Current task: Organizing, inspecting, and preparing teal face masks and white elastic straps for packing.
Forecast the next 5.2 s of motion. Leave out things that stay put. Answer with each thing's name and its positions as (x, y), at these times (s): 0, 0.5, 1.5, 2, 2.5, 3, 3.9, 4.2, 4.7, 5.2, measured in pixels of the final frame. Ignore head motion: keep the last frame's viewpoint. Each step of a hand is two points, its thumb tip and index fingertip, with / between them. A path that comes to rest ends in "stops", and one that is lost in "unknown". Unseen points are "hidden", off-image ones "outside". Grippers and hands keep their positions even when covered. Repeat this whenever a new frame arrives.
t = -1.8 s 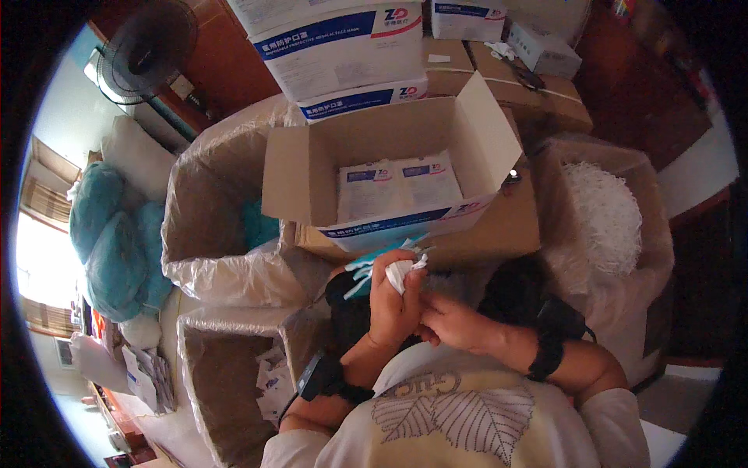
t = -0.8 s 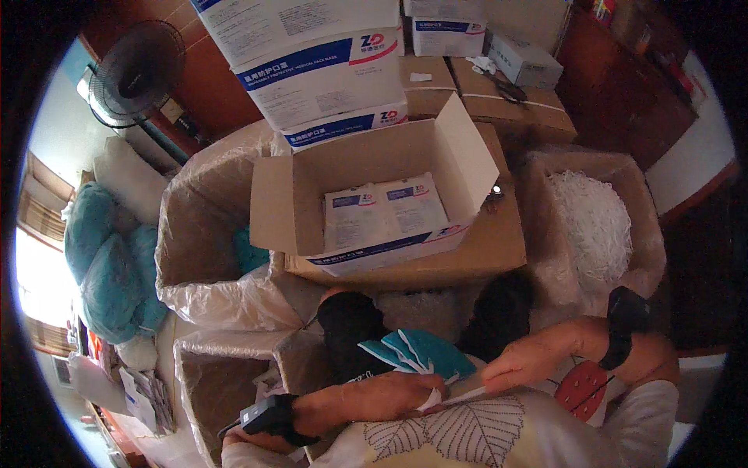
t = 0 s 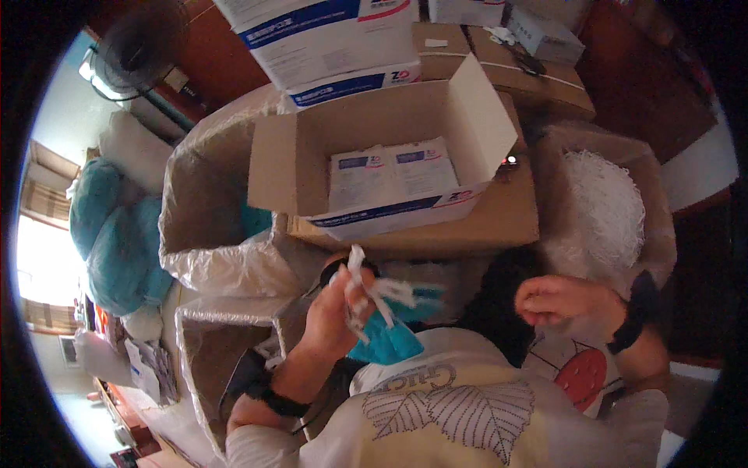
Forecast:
stack of teal face masks: (388, 332) (432, 254) (372, 265) (414, 252) (414, 300) (432, 330) (438, 325) (439, 334) (434, 336) (440, 322)
bunch of white elastic straps: (369, 290) (390, 264) (411, 252) (393, 268) (424, 328) (442, 375) (444, 368) (453, 386) (455, 391) (387, 305)
left hand: (337, 269)/(358, 288) (360, 245)/(385, 256) (404, 264)/(418, 255) (396, 269)/(393, 260) (428, 344)/(430, 332) (437, 390)/(445, 384) (443, 382)/(449, 372) (438, 399)/(453, 389) (441, 408)/(451, 396) (380, 318)/(396, 323)
right hand: (526, 300)/(527, 318) (398, 300)/(389, 288) (409, 322)/(403, 311) (429, 303)/(420, 308) (428, 338)/(423, 342) (454, 384)/(456, 386) (453, 382)/(457, 383) (487, 389)/(492, 384) (503, 388)/(511, 386) (513, 295)/(510, 306)

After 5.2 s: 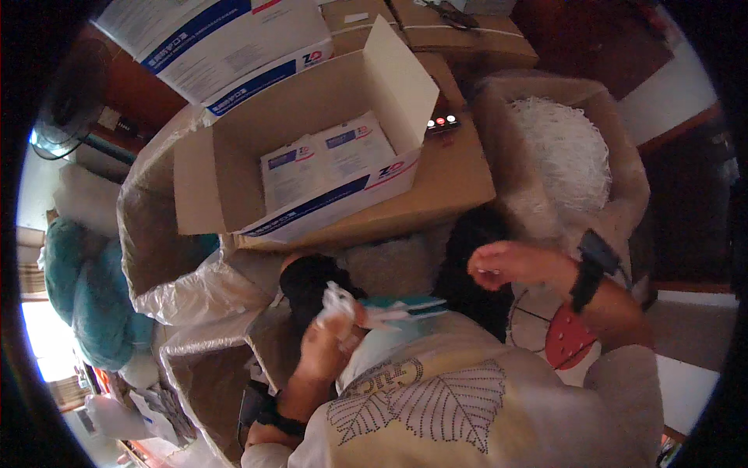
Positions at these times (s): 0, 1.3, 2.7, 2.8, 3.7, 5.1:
stack of teal face masks: (400, 310) (389, 307) (359, 312) (355, 315) (318, 338) (403, 354)
bunch of white elastic straps: (339, 304) (373, 246) (407, 195) (365, 237) (507, 234) (422, 304)
left hand: (333, 320)/(354, 320) (244, 272)/(271, 266) (322, 276)/(317, 287) (323, 279)/(313, 285) (297, 285)/(321, 293) (391, 303)/(386, 305)
right hand: (478, 262)/(477, 274) (402, 282)/(387, 272) (397, 223)/(379, 242) (366, 265)/(365, 265) (509, 252)/(511, 256) (441, 305)/(432, 288)

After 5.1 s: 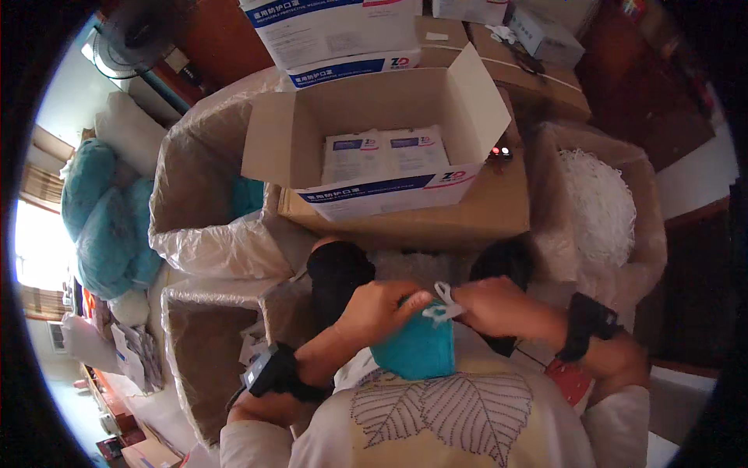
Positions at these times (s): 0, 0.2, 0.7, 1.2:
stack of teal face masks: (416, 345) (422, 332) (426, 367) (321, 306)
bunch of white elastic straps: (444, 304) (439, 263) (491, 316) (589, 251)
left hand: (423, 292)/(414, 296) (418, 300)/(412, 302) (434, 357)/(429, 344) (301, 287)/(311, 292)
right hand: (462, 309)/(457, 292) (440, 263)/(432, 255) (481, 326)/(489, 350) (578, 229)/(572, 245)

